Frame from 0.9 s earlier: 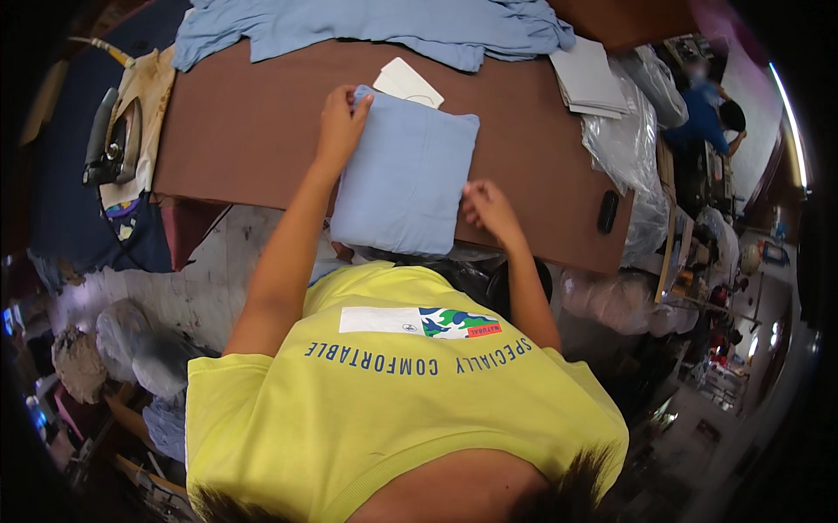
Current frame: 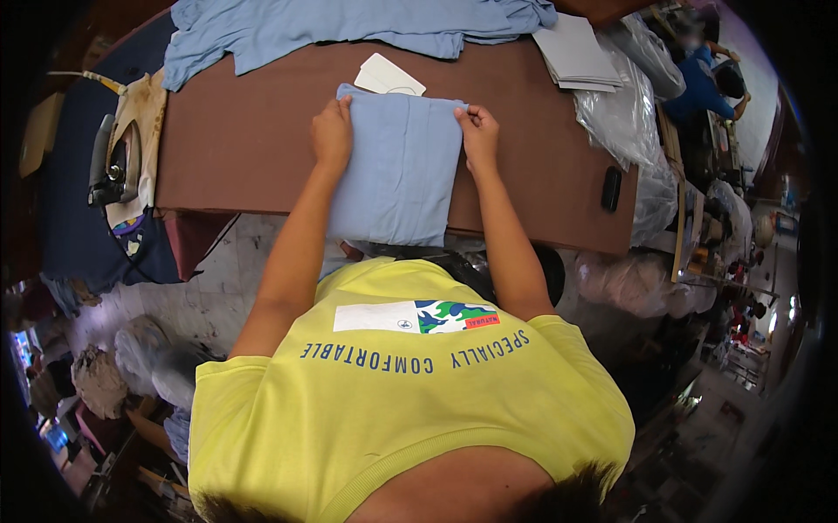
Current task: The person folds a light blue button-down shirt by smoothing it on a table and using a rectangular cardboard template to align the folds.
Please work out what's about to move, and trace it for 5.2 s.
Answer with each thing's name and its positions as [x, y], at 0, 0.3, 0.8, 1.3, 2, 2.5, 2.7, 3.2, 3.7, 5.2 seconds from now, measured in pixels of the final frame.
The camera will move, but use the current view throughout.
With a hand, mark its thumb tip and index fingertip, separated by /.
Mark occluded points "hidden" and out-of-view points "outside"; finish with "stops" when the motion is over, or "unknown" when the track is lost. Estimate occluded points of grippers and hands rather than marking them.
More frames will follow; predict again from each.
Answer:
folded light blue shirt: [394, 167] [394, 166] [394, 166] [388, 165] [440, 74] [463, 123] [459, 125] [462, 125] [461, 125] [450, 124]
cardboard hang tag: [389, 77] [389, 77] [389, 77] [389, 77] [389, 77] [389, 77] [389, 77] [471, 115] [442, 113] [434, 110]
left hand: [349, 99]/[340, 113] [357, 96]/[340, 110] [393, 119]/[374, 122] [361, 100]/[343, 97] [402, 12]/[400, 0] [400, 174]/[413, 170] [395, 186]/[408, 179] [438, 197]/[449, 183] [443, 190]/[448, 181] [413, 150]/[389, 127]
right hand: [457, 107]/[458, 110] [452, 110]/[460, 113] [451, 106]/[460, 107] [436, 118]/[451, 103] [524, 54]/[533, 42] [502, 193]/[501, 187] [497, 204]/[495, 194] [481, 133]/[464, 122] [470, 76]/[456, 66] [480, 164]/[489, 154]

